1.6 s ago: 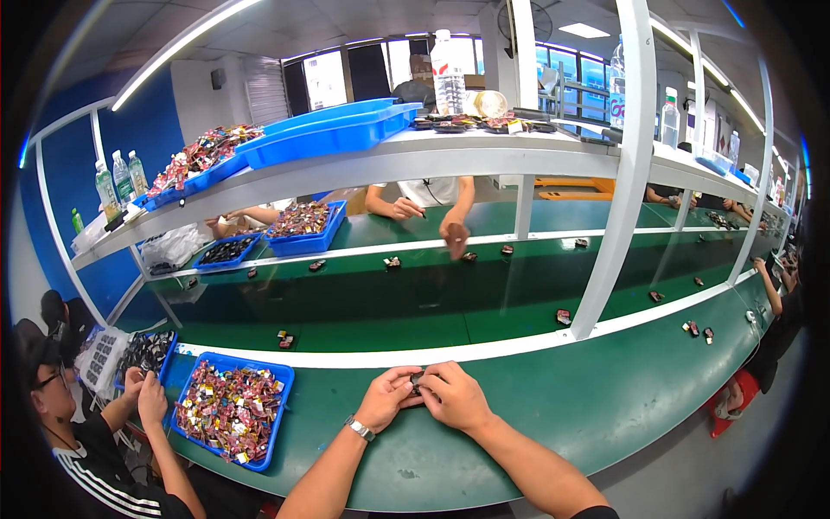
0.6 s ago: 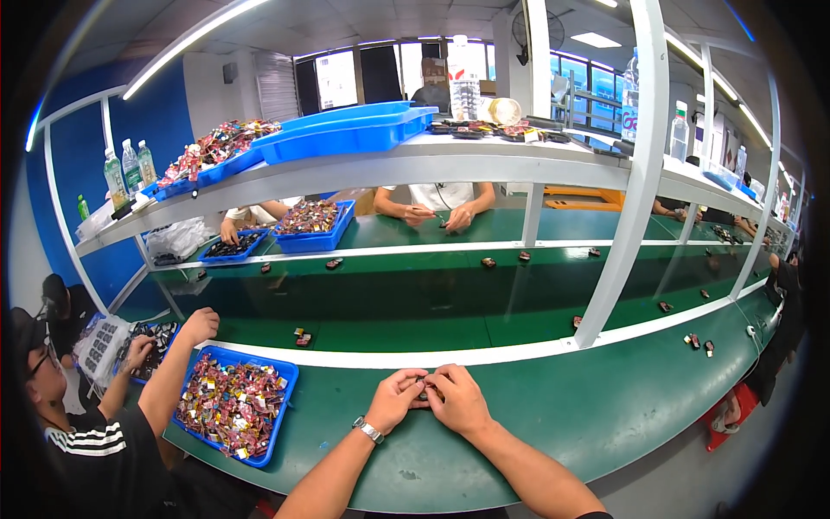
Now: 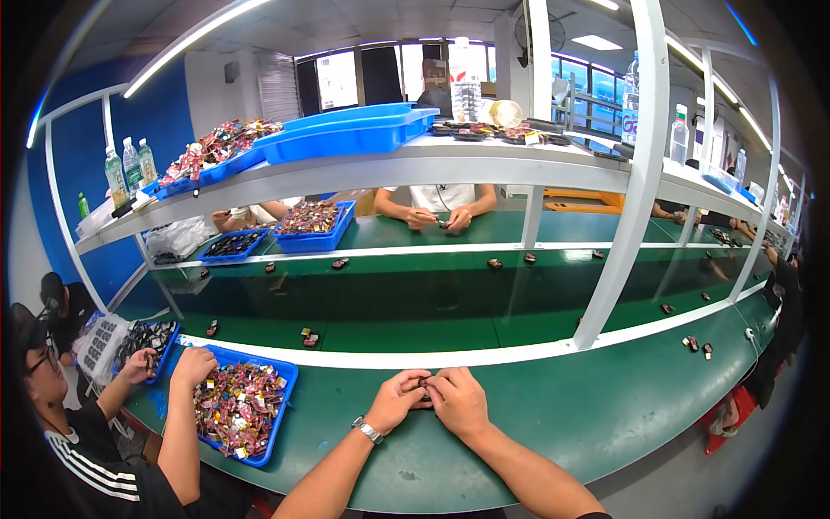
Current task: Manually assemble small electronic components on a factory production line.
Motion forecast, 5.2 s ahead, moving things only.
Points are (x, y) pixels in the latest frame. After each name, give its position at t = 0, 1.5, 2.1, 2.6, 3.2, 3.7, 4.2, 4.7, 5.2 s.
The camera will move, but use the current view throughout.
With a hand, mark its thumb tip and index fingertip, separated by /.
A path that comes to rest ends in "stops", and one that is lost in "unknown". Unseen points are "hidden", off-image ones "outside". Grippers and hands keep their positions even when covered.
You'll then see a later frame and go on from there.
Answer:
black electronic module with red circuit board: (425, 388) (423, 381) (421, 380) (424, 381) (425, 382) (424, 382) (476, 328) (525, 324) (525, 324)
left hand: (423, 390)/(428, 375) (415, 384)/(420, 378) (412, 384)/(417, 378) (416, 384)/(421, 378) (417, 384)/(423, 378) (417, 384)/(421, 377) (413, 384)/(419, 373) (412, 391)/(418, 386) (410, 407)/(413, 401)

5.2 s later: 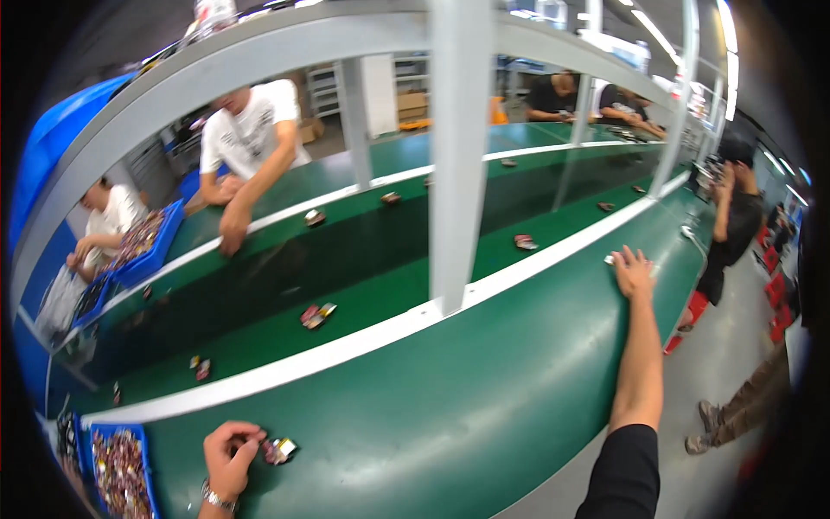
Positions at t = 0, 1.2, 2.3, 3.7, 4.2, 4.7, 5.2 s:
black electronic module with red circuit board: (278, 450) (227, 430) (241, 419) (246, 422) (245, 422) (238, 423) (237, 421)
left hand: (256, 440)/(258, 431) (265, 420)/(256, 401) (255, 412)/(260, 393) (256, 417)/(259, 398) (255, 417)/(259, 401) stops
right hand: (621, 258)/(635, 249) (262, 430)/(255, 408) (270, 422)/(259, 415) (265, 423)/(259, 415) (264, 426)/(256, 416) (259, 427)/(249, 418) (256, 428)/(243, 415)

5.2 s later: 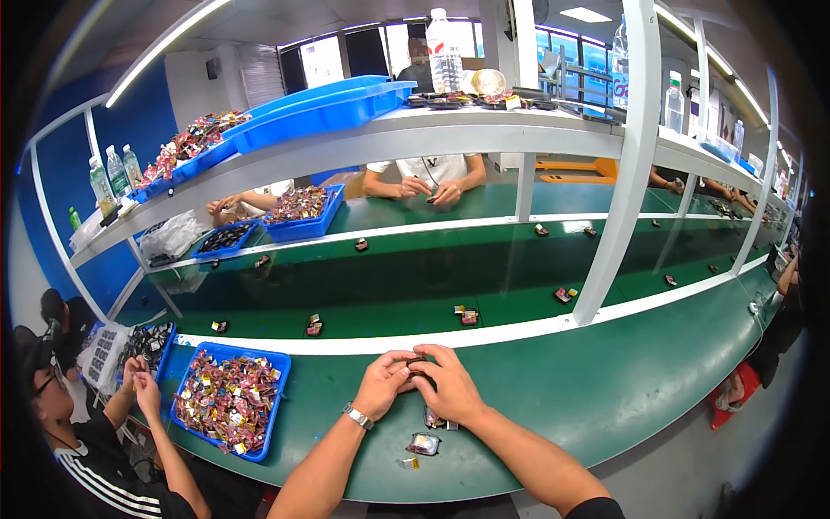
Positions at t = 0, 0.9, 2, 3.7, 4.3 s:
black electronic module with red circuit board: (415, 367) (416, 371) (422, 369) (447, 356) (422, 371)
right hand: (418, 379)/(413, 366) (426, 376)/(420, 365) (424, 367)/(423, 355) (454, 367)/(458, 338) (427, 371)/(424, 358)

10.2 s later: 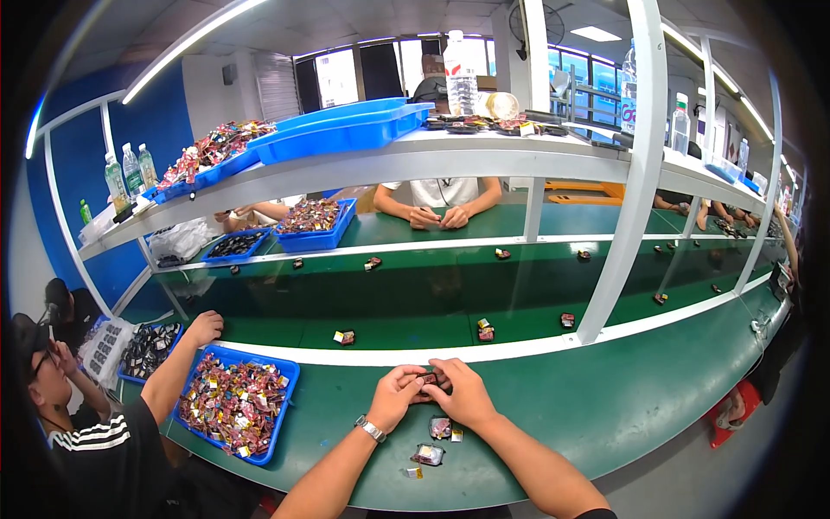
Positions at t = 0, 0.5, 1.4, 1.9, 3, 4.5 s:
black electronic module with red circuit board: (429, 380) (435, 377) (443, 334) (544, 322) stops
black electronic module with red circuit board: (485, 332) (485, 332) (485, 332) (493, 336) (417, 389) (449, 387)
right hand: (432, 383)/(432, 370) (433, 381)/(435, 374) (456, 329)/(462, 323) (506, 337)/(527, 322) (442, 397)/(433, 385) (432, 397)/(428, 390)

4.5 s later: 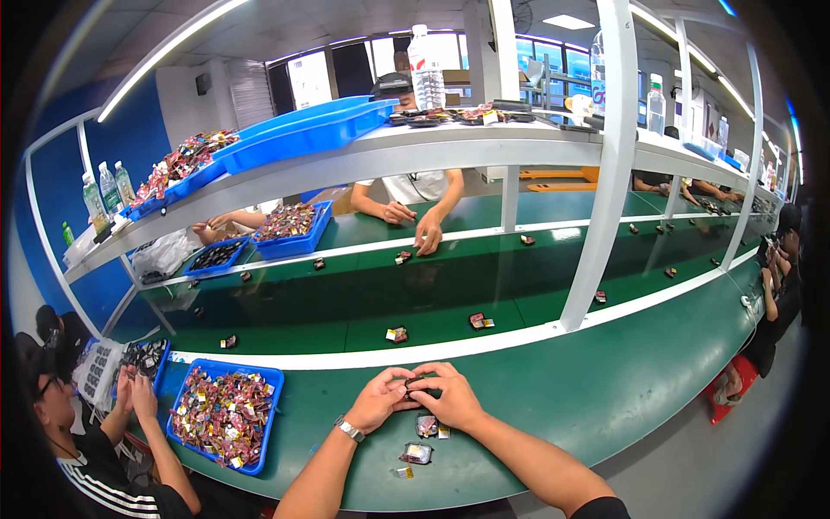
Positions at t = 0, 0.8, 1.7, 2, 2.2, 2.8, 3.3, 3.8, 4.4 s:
black electronic module with red circuit board: (416, 385) (433, 379) (424, 376) (415, 380) (408, 381) (407, 384) (411, 388) (439, 350) hidden
left hand: (406, 387)/(412, 376) (395, 386)/(397, 375) (398, 381)/(400, 370) (400, 381)/(404, 370) (402, 383)/(406, 371) (404, 382)/(408, 372) (406, 380)/(407, 374) (398, 375)/(399, 365) (406, 382)/(410, 377)
right hand: (416, 394)/(411, 388) (409, 396)/(403, 385) (415, 388)/(411, 379) (416, 389)/(412, 381) (416, 389)/(413, 380) (416, 387)/(414, 379) (415, 387)/(415, 378) (448, 343)/(449, 337) (474, 319)/(490, 305)

